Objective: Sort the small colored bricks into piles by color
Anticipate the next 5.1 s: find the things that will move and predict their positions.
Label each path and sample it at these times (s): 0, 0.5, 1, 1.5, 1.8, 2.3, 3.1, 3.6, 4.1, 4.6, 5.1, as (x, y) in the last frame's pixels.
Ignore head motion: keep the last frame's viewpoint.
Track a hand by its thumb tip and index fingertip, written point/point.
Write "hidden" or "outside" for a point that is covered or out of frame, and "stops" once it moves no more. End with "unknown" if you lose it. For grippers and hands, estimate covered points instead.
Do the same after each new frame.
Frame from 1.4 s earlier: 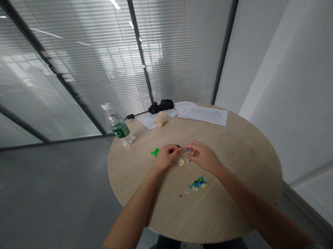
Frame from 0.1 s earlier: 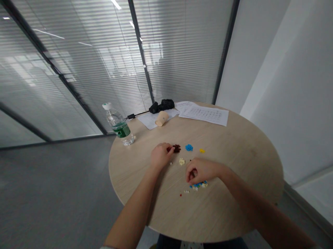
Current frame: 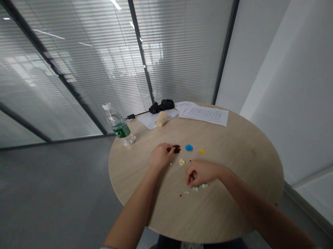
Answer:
small blue brick: hidden (189, 186) (189, 158) (191, 146) hidden hidden hidden hidden hidden hidden hidden
small blue brick: hidden hidden hidden hidden hidden hidden (196, 185) (188, 165) (186, 164) (187, 165) (192, 145)
left hand: (173, 148)/(173, 150) (174, 148)/(174, 150) (175, 149)/(175, 151) (178, 151)/(179, 153) (185, 164)/(190, 166) (195, 185)/(200, 186) (193, 188)/(196, 187) (189, 167)/(189, 168) (183, 157)/(184, 159) (181, 151)/(181, 154) (183, 158)/(187, 159)
right hand: (191, 186)/(188, 187) (191, 187)/(187, 188) (189, 158)/(189, 160) (190, 146)/(191, 147) (192, 143)/(192, 144) (190, 148)/(189, 149) (189, 149)/(189, 150) (190, 147)/(188, 148) (186, 157)/(184, 158) (189, 166)/(188, 169) (192, 144)/(192, 146)

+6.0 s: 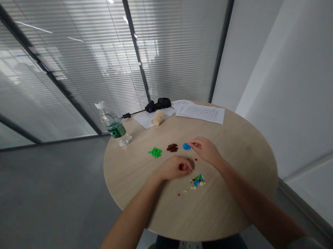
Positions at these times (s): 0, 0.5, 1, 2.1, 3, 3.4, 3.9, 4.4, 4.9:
small brown brick: hidden hidden (196, 180) (172, 145) hidden hidden hidden hidden hidden
small blue brick: hidden hidden hidden hidden hidden hidden (195, 184) (191, 164) (190, 142)
left hand: (187, 172)/(192, 173) (193, 182)/(194, 181) (194, 182)/(194, 181) (172, 144)/(172, 146) (169, 145)/(168, 146) (173, 145)/(173, 146) (174, 147)/(175, 148) (178, 150)/(179, 151) (181, 154)/(183, 155)
right hand: (189, 144)/(188, 146) (188, 147)/(187, 149) (188, 148)/(187, 150) (189, 146)/(189, 148) (188, 151)/(187, 153) (196, 177)/(194, 178) (199, 185)/(193, 187) (192, 163)/(190, 165) (192, 142)/(190, 142)

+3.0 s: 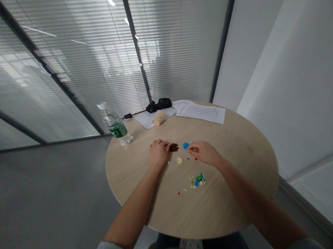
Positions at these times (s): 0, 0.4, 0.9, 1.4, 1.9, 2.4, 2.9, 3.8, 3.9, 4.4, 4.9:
small blue brick: hidden hidden (195, 183) (191, 163) (191, 141) hidden hidden hidden hidden hidden hidden
small white brick: hidden hidden hidden hidden hidden hidden hidden hidden (195, 177) (182, 148) (181, 150)
left hand: (170, 144)/(169, 146) (173, 145)/(174, 145) (175, 146)/(176, 148) (178, 149)/(180, 150) (181, 153)/(183, 155) (181, 154)/(183, 156) (182, 155)/(185, 157) (192, 178)/(196, 181) (192, 177)/(196, 181) (180, 147)/(182, 148) (179, 149)/(182, 151)
right hand: (188, 151)/(187, 153) (196, 176)/(194, 177) (199, 184)/(194, 186) (192, 162)/(191, 164) (192, 142)/(191, 142) (189, 143)/(187, 144) (189, 143)/(187, 144) (190, 145)/(188, 145) (190, 145)/(188, 145) (183, 149)/(182, 153) (180, 151)/(179, 155)

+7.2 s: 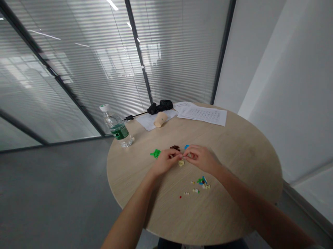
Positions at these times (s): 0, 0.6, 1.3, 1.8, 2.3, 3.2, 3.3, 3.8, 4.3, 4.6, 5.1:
small green brick: (183, 156) (158, 150) hidden hidden hidden hidden hidden hidden hidden hidden hidden
small white brick: (191, 183) (191, 183) (191, 182) (188, 171) (182, 160) (169, 165) (169, 165) hidden hidden hidden hidden
small cream brick: hidden hidden hidden hidden hidden (194, 191) (194, 191) (194, 191) (193, 189) (186, 163) (183, 158)
left hand: (182, 156)/(182, 160) (159, 149)/(158, 150) (157, 152)/(155, 153) (164, 147)/(165, 148) (183, 160)/(182, 164) (166, 165)/(168, 167) (166, 166)/(168, 167) (169, 167)/(169, 166) (171, 168)/(172, 169) (169, 167)/(170, 168) (170, 163)/(172, 165)
right hand: (184, 158)/(184, 158) (188, 163)/(186, 163) (192, 185)/(193, 183) (191, 173)/(189, 175) (183, 162)/(184, 162) (188, 169)/(185, 170) (190, 178)/(188, 177) (198, 195)/(194, 192) (196, 191)/(193, 192) (188, 167)/(186, 168) (182, 158)/(182, 159)

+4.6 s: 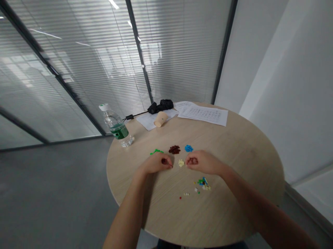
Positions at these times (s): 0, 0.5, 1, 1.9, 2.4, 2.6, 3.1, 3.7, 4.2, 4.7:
small yellow brick: hidden hidden hidden hidden (195, 183) (195, 183) (195, 183) (195, 182) (204, 149) (203, 151)
left hand: (169, 167)/(171, 168) (170, 163)/(172, 165) (173, 164)/(175, 166) (174, 166)/(175, 167) (170, 169)/(169, 164) (168, 167)/(168, 165) (171, 167)/(172, 168) (169, 161)/(169, 164) (168, 157)/(168, 160) (169, 157)/(171, 160)
right hand: (189, 167)/(187, 168) (183, 158)/(183, 159) (183, 159)/(183, 161) (188, 159)/(187, 161) (188, 158)/(187, 160) (185, 161)/(185, 163) (191, 176)/(188, 178) (197, 181)/(194, 182) (205, 150)/(205, 151) (204, 149)/(204, 151)

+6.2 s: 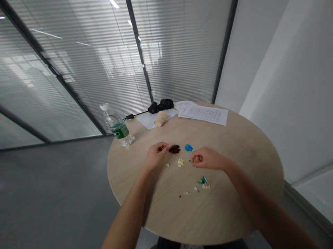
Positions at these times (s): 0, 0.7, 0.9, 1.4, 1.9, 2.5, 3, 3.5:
small green brick: (191, 163) (182, 155) (159, 147) (157, 150) hidden hidden hidden hidden
left hand: (170, 146)/(171, 150) (179, 155)/(178, 159) (160, 147)/(161, 149) (155, 148)/(156, 150) (166, 151)/(163, 147) (164, 148)/(164, 149) stops
right hand: (194, 165)/(193, 166) (184, 158)/(183, 157) (188, 154)/(185, 154) (191, 151)/(188, 153) (191, 152)/(189, 153) (191, 152)/(189, 153) (189, 190)/(186, 191) (186, 192)/(185, 194)

